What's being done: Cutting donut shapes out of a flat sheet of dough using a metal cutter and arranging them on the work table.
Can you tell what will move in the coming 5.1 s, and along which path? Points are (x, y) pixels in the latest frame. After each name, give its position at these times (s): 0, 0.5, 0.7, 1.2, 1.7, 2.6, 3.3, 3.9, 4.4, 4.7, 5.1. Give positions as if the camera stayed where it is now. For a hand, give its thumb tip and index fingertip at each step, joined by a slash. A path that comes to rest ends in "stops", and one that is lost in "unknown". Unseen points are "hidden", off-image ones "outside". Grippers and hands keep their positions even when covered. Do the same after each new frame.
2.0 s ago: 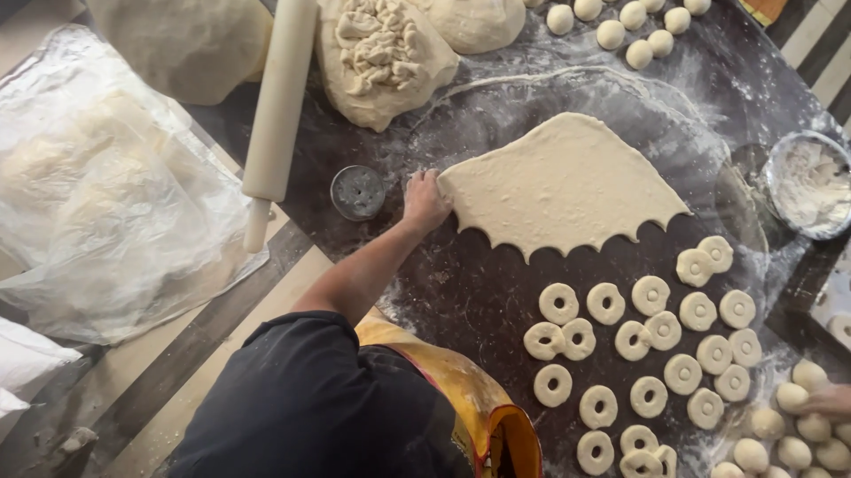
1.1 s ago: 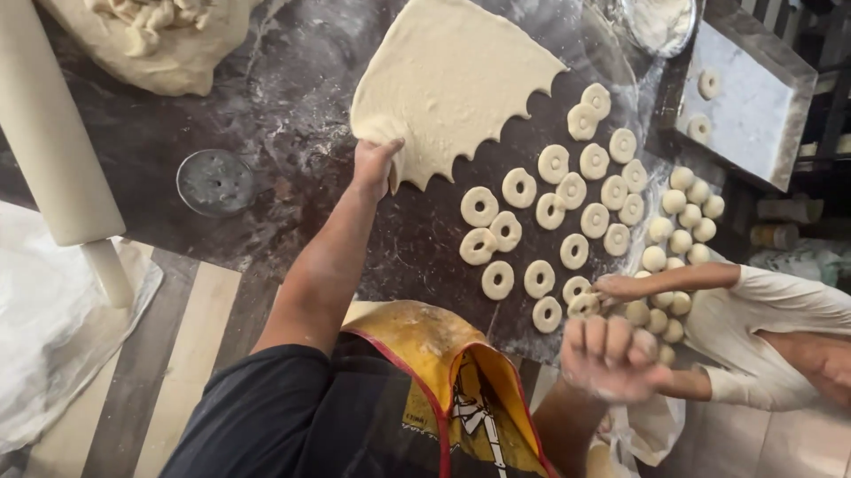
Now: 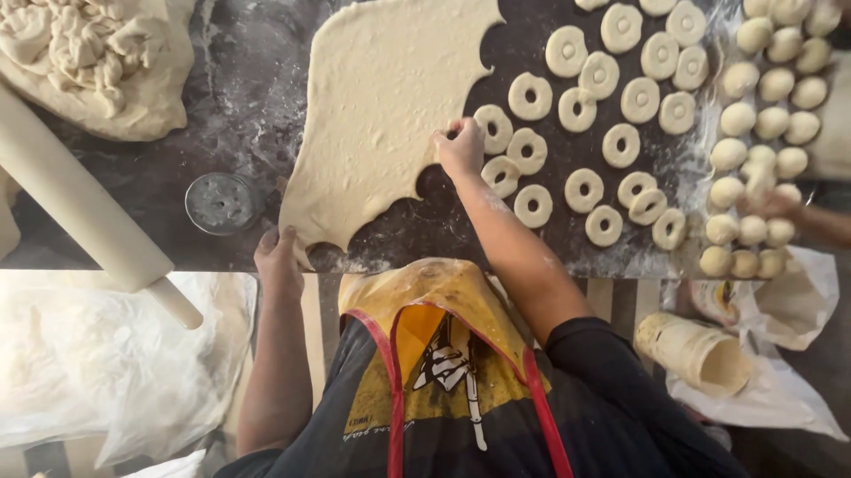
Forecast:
flat dough sheet: (386, 113) (401, 109) (390, 108) (396, 103) (393, 104) (374, 70) stops
round metal donut cutter: (221, 203) (221, 203) (221, 203) (221, 203) (241, 182) (434, 16) outside outside (459, 9) outside (448, 67)
left hand: (288, 227)/(290, 220) (271, 203)/(268, 199) (307, 203)/(305, 197) (252, 181)/(250, 177) (272, 175)/(231, 156) (454, 25)/outside outside outside (487, 14)/outside outside (475, 85)/(462, 45)
right hand: (433, 136)/(456, 130) (391, 209)/(403, 205) (379, 185)/(388, 186) (415, 199)/(413, 185) (353, 145)/(361, 92) (517, 12)/outside outside (502, 25)/outside (489, 36)/(496, 27) (498, 45)/(499, 38) (478, 68)/(464, 45)

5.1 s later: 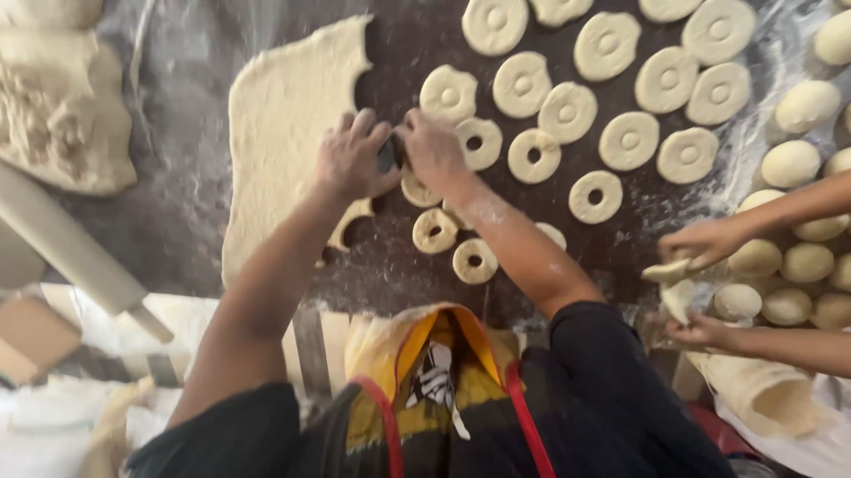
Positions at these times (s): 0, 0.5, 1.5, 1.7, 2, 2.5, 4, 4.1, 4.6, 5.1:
round metal donut cutter: (379, 153) (338, 167) (340, 268) (343, 245) (346, 231) (307, 267) (214, 232) (219, 230) (215, 179) (182, 301)
raw dough donut: hidden hidden hidden hidden (365, 256) (363, 277) stops
left hand: (402, 178)/(385, 133) (357, 168)/(333, 136) (358, 273)/(353, 237) (358, 269)/(353, 231) (356, 245)/(342, 210) (324, 283)/(317, 246) (229, 216)/(202, 191) (229, 210)/(199, 183) (240, 179)/(212, 152) (207, 290)/(162, 273)
right hand: (409, 154)/(388, 132) (407, 214)/(401, 186) (368, 274)/(365, 239) (375, 254)/(381, 242) (379, 292)/(384, 279) (343, 282)/(338, 268) (297, 309)/(285, 290) (292, 305)/(278, 287) (282, 298)/(273, 283) (190, 283)/(167, 277)

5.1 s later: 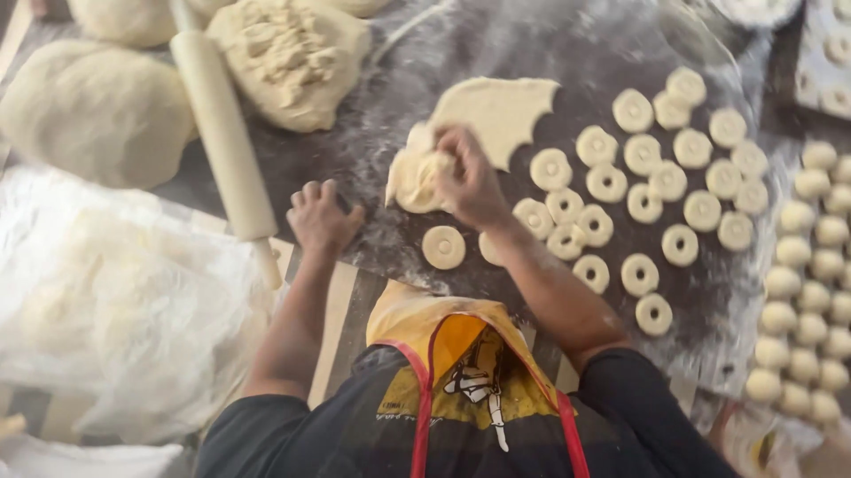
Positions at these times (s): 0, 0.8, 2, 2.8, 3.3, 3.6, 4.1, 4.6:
round metal donut cutter: (335, 212) (327, 215) (564, 85) (550, 46) (531, 121) (532, 98) (509, 159) (540, 95)
raw dough donut: (443, 247) (437, 260) (520, 226) stops
left hand: (358, 213)/(329, 183) (346, 212)/(321, 184) (569, 103)/(570, 59) (559, 57)/(546, 19) (548, 133)/(536, 100) (546, 108)/(536, 69) (531, 179)/(522, 137) (552, 108)/(545, 76)
right hand: (441, 170)/(440, 155) (442, 247)/(435, 242) (575, 124)/(584, 94) (571, 126)/(570, 110) (551, 140)/(557, 126) (544, 173)/(550, 145) (519, 197)/(523, 191) (571, 154)/(588, 122)

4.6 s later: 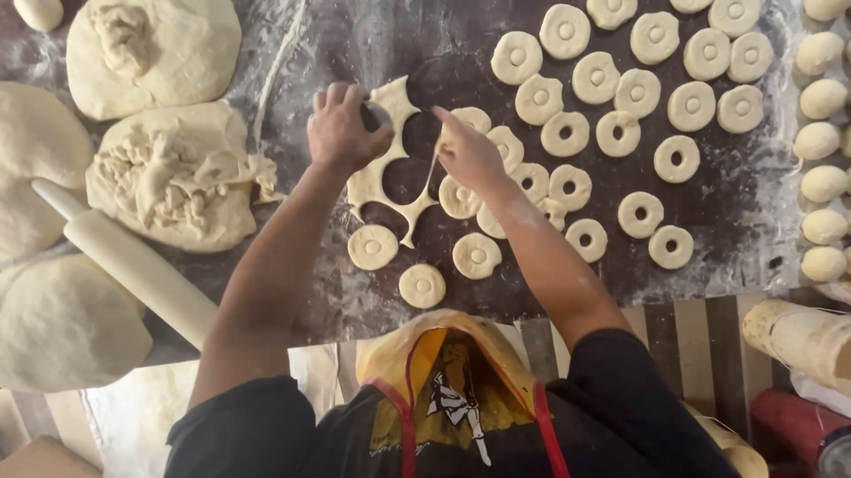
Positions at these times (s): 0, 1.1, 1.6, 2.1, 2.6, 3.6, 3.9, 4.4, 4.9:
flat dough sheet: (379, 149) (379, 149) (378, 196) (363, 189) (352, 156) hidden hidden hidden hidden
round metal donut cutter: (370, 119) (389, 150) (352, 152) (286, 283) (263, 287) (246, 272) (249, 279) (263, 262) (288, 253)
raw dough donut: (422, 285) (422, 285) (422, 285) (422, 285) (422, 285) (422, 285) (422, 285) (422, 285) (414, 268)
raw dough donut: (372, 247) (372, 247) (372, 247) (372, 247) (372, 247) (372, 247) (372, 247) (373, 230) (383, 229)
raw dough donut: hidden hidden (379, 152) (382, 140) (434, 92) stops
left hand: (387, 126)/(365, 96) (399, 164)/(381, 129) (364, 143)/(339, 131) (327, 267)/(295, 250) (326, 263)/(295, 247) (319, 262)/(295, 244) (320, 265)/(294, 245) (325, 247)/(291, 229) (327, 239)/(298, 223)
right hand: (441, 146)/(437, 108) (410, 174)/(397, 134) (400, 216)/(403, 191) (366, 192)/(352, 167) (346, 167)/(333, 122) (166, 193)/(137, 149) (149, 169)/(139, 149) (376, 231)/(371, 222) (431, 261)/(434, 254)

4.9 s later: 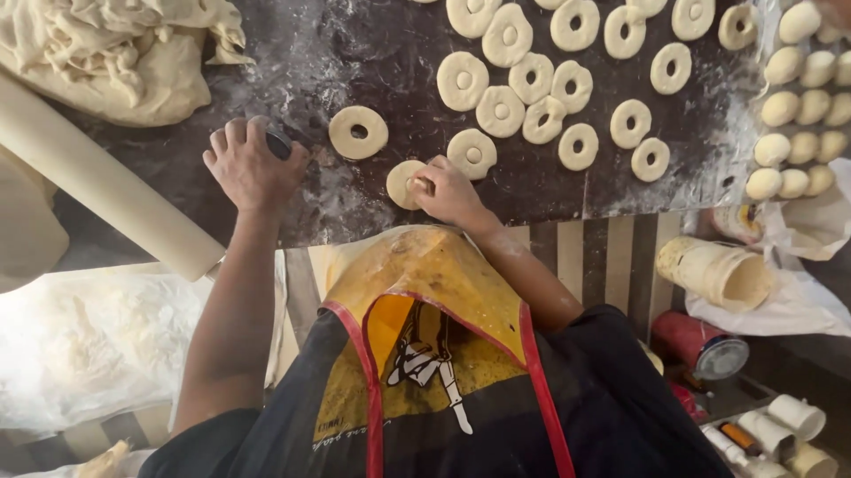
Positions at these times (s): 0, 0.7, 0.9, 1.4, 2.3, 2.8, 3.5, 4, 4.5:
raw dough donut: (408, 185) (428, 177) (453, 182) stops
left hand: (299, 148)/(264, 124) (373, 202)/(366, 183) (398, 212)/(386, 200) (396, 190)/(388, 184) (420, 210)/(327, 176) (424, 210)/(337, 174) stops
right hand: (414, 184)/(415, 178) (445, 182)/(454, 182) (491, 165)/(481, 152) (494, 145)/(486, 147) (486, 95)/(489, 91) (475, 113)/(477, 98) (487, 97)/(491, 87) (537, 66)/(535, 52) (523, 18)/(519, 5)

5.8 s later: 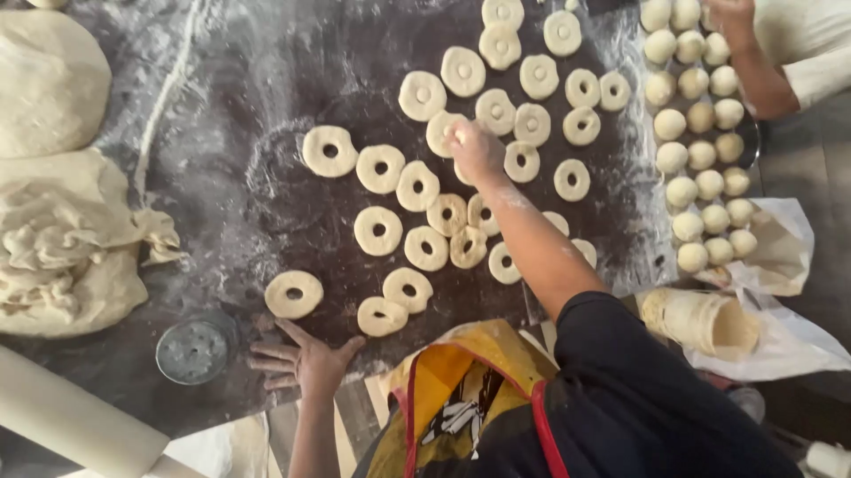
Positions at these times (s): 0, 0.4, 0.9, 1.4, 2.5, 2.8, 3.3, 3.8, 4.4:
left hand: (365, 340)/(273, 322) (367, 344)/(276, 324) (369, 337)/(275, 322) (418, 280)/(407, 264) (432, 311)/(425, 312) stops
right hand: (450, 131)/(454, 122) (451, 82)/(457, 73) (468, 100)/(470, 98) (488, 247)/(475, 246) (506, 138)/(507, 137) (498, 104)/(493, 97) (492, 98)/(495, 93) (497, 71)/(502, 70) (437, 75)/(439, 65)

